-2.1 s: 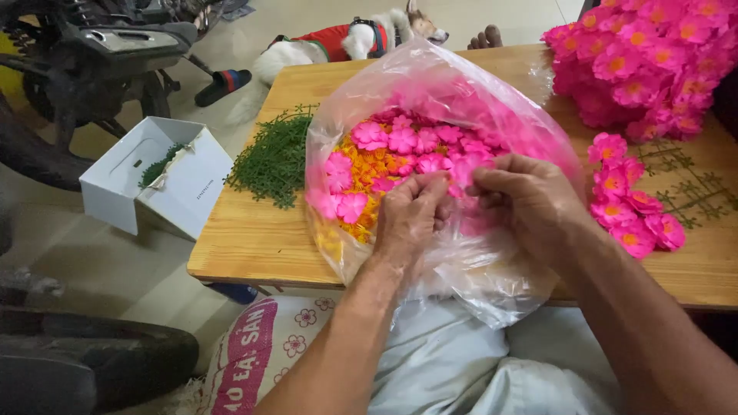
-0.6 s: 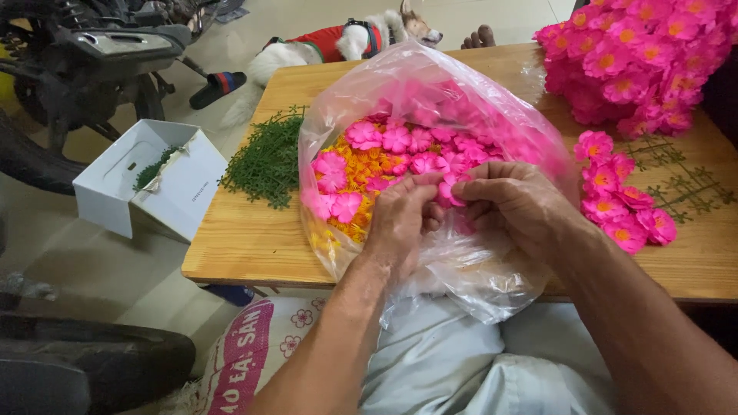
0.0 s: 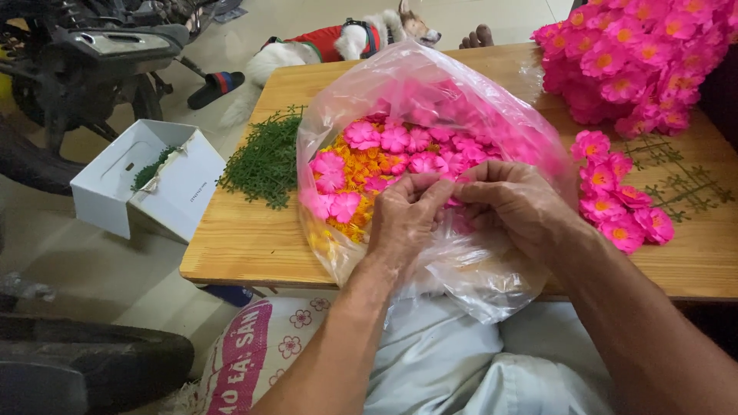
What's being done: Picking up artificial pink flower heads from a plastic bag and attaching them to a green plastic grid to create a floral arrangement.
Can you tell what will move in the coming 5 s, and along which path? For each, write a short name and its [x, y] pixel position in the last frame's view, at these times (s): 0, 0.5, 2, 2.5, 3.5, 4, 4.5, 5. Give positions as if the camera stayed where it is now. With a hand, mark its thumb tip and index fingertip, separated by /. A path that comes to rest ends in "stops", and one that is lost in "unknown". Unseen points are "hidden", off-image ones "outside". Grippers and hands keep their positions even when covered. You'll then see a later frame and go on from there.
pink artificial flower head: [453, 190] [453, 193] [457, 174] [460, 174] [476, 176] [659, 130] [636, 151] [617, 148]
green plastic grid with pink flowers: [640, 191] [640, 191] [640, 191] [640, 191] [640, 191] [640, 191] [640, 191] [634, 205]
left hand: [453, 180]/[444, 180] [445, 188]/[442, 183] [449, 173]/[450, 167] [453, 180]/[454, 176] [470, 166]/[472, 179] [590, 118]/[586, 126] [602, 147]/[591, 163] [590, 151]/[605, 149]
right hand: [454, 194]/[459, 186] [457, 197]/[457, 187] [455, 187]/[453, 175] [466, 181]/[465, 169] [475, 178]/[474, 170] [671, 140]/[683, 135] [639, 160]/[649, 158] [616, 153]/[622, 151]

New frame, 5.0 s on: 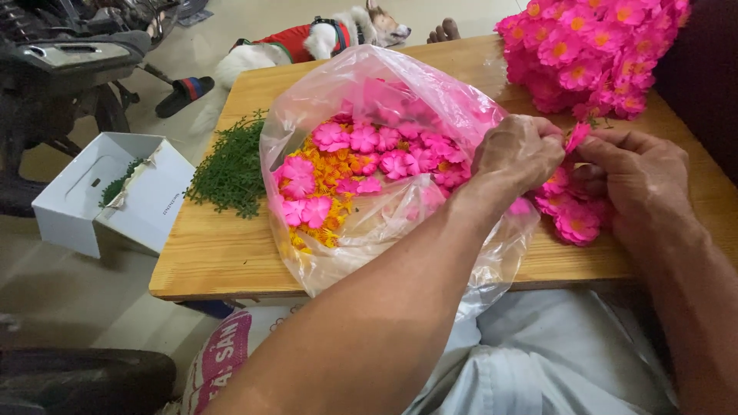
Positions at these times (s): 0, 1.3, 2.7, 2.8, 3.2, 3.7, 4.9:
green plastic grid with pink flowers: [582, 196] [573, 197] [573, 199] [575, 200] [581, 195] [577, 193] [602, 183]
left hand: [551, 141]/[565, 138] [553, 135]/[570, 131] [556, 146]/[570, 147] [558, 148]/[573, 146] [562, 147]/[581, 145] [561, 149]/[577, 146] [372, 188]/[380, 191]
right hand: [576, 141]/[581, 139] [567, 147]/[573, 141] [569, 152]/[573, 152] [568, 151]/[575, 153] [582, 152]/[583, 150] [583, 149]/[585, 151] [464, 163]/[460, 163]

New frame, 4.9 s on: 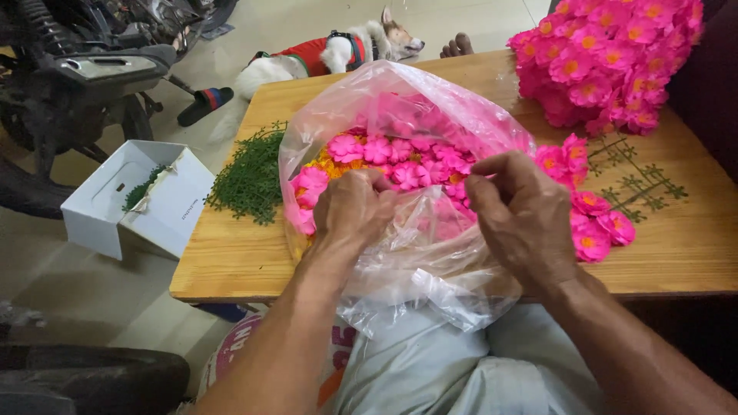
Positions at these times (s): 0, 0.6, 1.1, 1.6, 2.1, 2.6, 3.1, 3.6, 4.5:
left hand: [384, 200]/[392, 203] [387, 187]/[386, 180] [365, 189]/[373, 184] [358, 138]/[367, 160] [379, 166]/[372, 152] [321, 174]/[334, 162] [348, 163]/[356, 160] [351, 142]/[355, 134] [384, 153]/[386, 150]
right hand: [474, 178]/[470, 179] [477, 201]/[485, 183] [475, 201]/[483, 178] [464, 198]/[463, 191] [470, 197]/[468, 190] [469, 199]/[467, 193] [468, 199]/[463, 195] stops

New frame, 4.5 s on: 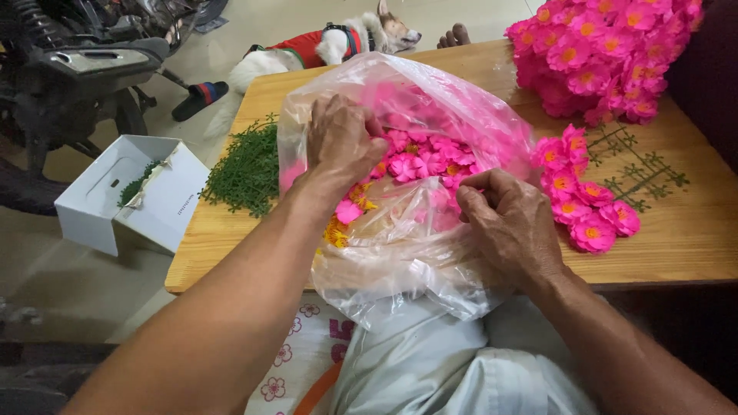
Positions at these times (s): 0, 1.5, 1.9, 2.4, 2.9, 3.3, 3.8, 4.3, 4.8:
left hand: [378, 145]/[380, 142] [376, 140]/[394, 162] [366, 124]/[387, 145] [391, 138]/[391, 145] [404, 156]/[408, 176] [375, 152]/[385, 167] [368, 136]/[385, 172] [381, 161]/[372, 162] [423, 163]/[422, 182]
right hand: [461, 192]/[457, 189] [423, 190]/[427, 163] [423, 198]/[425, 172] [426, 181]/[428, 159] [414, 174]/[415, 163] [418, 182]/[421, 168] [418, 185]/[420, 170] [421, 185]/[421, 169] [426, 178]/[423, 165]

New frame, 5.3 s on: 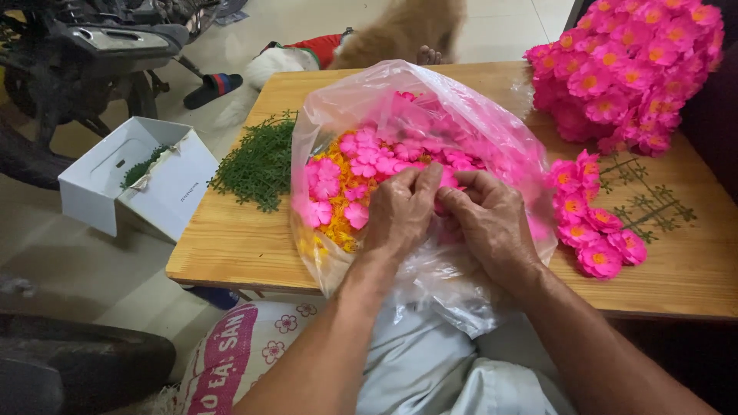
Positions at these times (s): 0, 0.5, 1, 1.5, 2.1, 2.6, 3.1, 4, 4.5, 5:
pink artificial petal piece: [442, 194] [432, 204] [430, 199] [432, 205] [434, 202] [449, 199] [434, 200] stops
left hand: [439, 166]/[436, 191] [412, 166]/[418, 189] [420, 158]/[422, 195] [394, 144]/[364, 144] [383, 144]/[373, 162] [454, 172]/[449, 185] [410, 164]/[419, 182] [421, 151]/[418, 173] [389, 173]/[406, 182] [382, 141]/[374, 133]
right hand: [437, 190]/[439, 181] [435, 198]/[435, 184] [426, 196]/[424, 188] [436, 192]/[434, 191] [443, 186]/[442, 183] [455, 176]/[451, 177] [442, 194]/[440, 195] [435, 185]/[436, 204] [435, 186]/[434, 203] [440, 191]/[433, 197]

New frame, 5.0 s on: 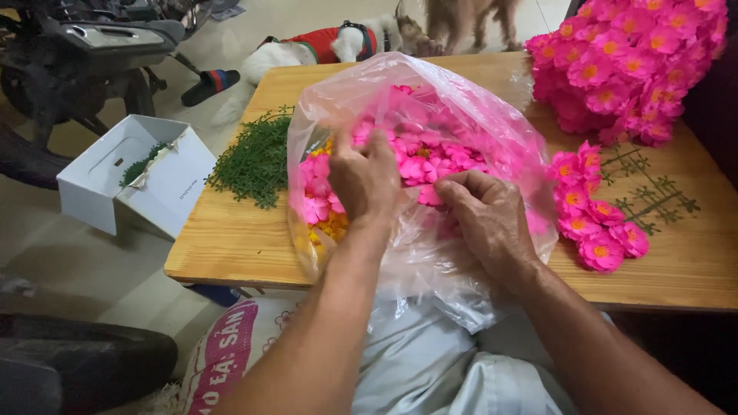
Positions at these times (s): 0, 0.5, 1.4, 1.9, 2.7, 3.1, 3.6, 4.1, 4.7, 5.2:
pink artificial petal piece: [429, 194] [440, 187] [446, 181] [441, 179] [442, 184] [441, 183] [442, 194] [431, 190] [434, 186] [437, 182]
left hand: [378, 134]/[370, 126] [427, 169]/[426, 190] [419, 178]/[424, 194] [401, 120]/[378, 119] [439, 185]/[444, 195] [434, 174]/[436, 185] [405, 162]/[418, 187] [403, 171]/[415, 180] [348, 130]/[397, 162] [435, 177]/[437, 181]
right hand: [438, 184]/[431, 190] [435, 190]/[439, 171] [452, 172]/[454, 181] [449, 173]/[449, 185] [446, 174]/[443, 185] [453, 171]/[450, 189] [448, 187]/[435, 183] [437, 189]/[437, 200] [441, 184]/[437, 194] [442, 177]/[438, 192]

